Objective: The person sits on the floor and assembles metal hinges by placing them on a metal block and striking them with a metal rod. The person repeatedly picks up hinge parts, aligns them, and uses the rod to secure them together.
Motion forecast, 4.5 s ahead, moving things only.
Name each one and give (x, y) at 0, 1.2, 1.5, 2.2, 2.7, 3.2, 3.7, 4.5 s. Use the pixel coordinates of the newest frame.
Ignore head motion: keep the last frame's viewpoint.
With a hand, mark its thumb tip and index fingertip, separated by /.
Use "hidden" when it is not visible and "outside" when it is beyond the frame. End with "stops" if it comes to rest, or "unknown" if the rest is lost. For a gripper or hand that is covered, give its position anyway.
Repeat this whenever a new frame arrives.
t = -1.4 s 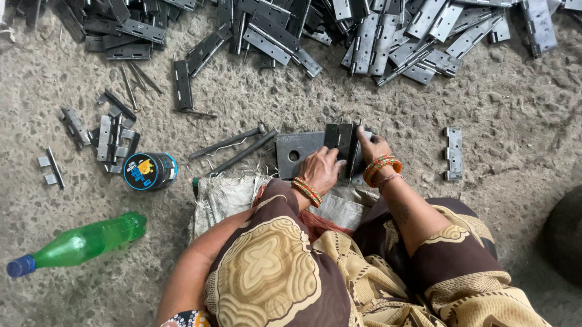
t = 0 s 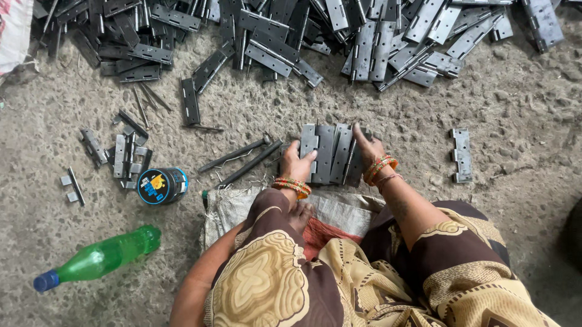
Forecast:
stack of metal hinges: (331, 154) (334, 141) (333, 147) (333, 151) (336, 156) (338, 156) (338, 155) (326, 153)
thick plain metal rod: (250, 164) (250, 164) (250, 164) (250, 164) (250, 164) (250, 164) (254, 156) (250, 123)
left hand: (316, 151)/(306, 144) (316, 157)/(314, 135) (317, 150)/(322, 134) (311, 159)/(314, 143) (236, 168)/(231, 162) (247, 158)/(251, 157) (241, 163)/(242, 151) (238, 150)/(238, 136)
right hand: (357, 125)/(354, 138) (328, 141)/(331, 128) (323, 155)/(325, 135) (326, 159)/(330, 139) (330, 158)/(335, 145) (331, 158)/(338, 144) (330, 156)/(336, 146) (317, 156)/(327, 142)

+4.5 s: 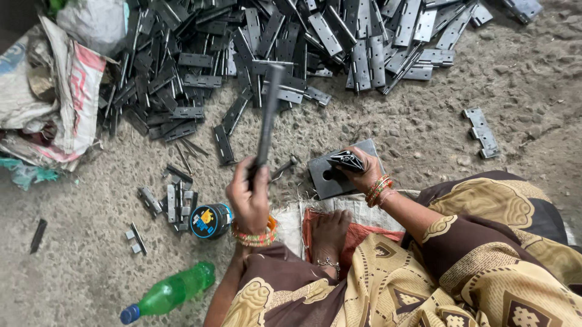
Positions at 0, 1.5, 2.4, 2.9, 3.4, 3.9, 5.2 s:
thick plain metal rod: (266, 127) (323, 140) (337, 168) (264, 147) (310, 138) (318, 152) (287, 178)
left hand: (264, 168)/(262, 158) (311, 170)/(306, 159) (323, 188)/(317, 167) (280, 187)/(275, 168) (302, 175)/(298, 161) (309, 174)/(306, 166) (290, 191)/(285, 187)

